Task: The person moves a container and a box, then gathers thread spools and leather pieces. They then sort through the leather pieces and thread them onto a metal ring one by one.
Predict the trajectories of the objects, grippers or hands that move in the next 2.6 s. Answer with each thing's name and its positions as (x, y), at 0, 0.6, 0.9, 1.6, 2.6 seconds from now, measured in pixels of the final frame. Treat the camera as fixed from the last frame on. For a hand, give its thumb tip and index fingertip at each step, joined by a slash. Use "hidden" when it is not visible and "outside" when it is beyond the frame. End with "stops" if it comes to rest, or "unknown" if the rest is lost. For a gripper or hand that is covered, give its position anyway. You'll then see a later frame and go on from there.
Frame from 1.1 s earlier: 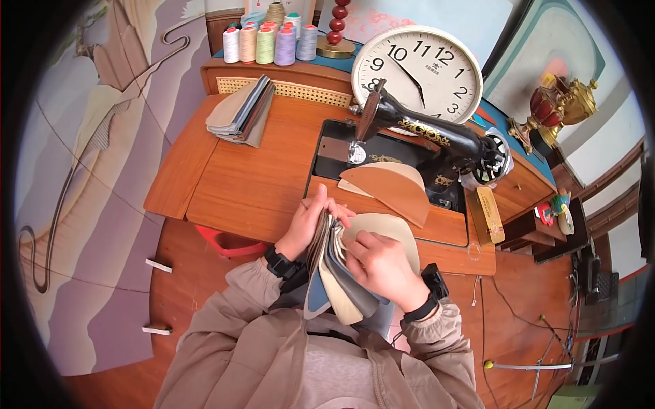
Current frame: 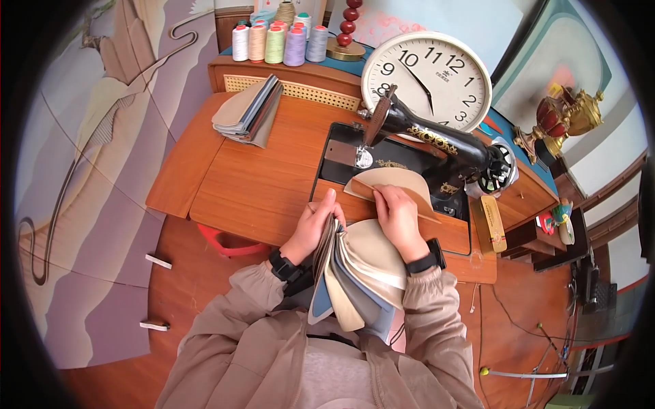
brown semicircular leather piece: (394, 194) (363, 242) (369, 246) (377, 241) (371, 240)
right hand: (374, 198)/(375, 192) (364, 259)/(350, 236) (365, 261)/(350, 235) (373, 261)/(358, 236) (370, 203)/(369, 195)

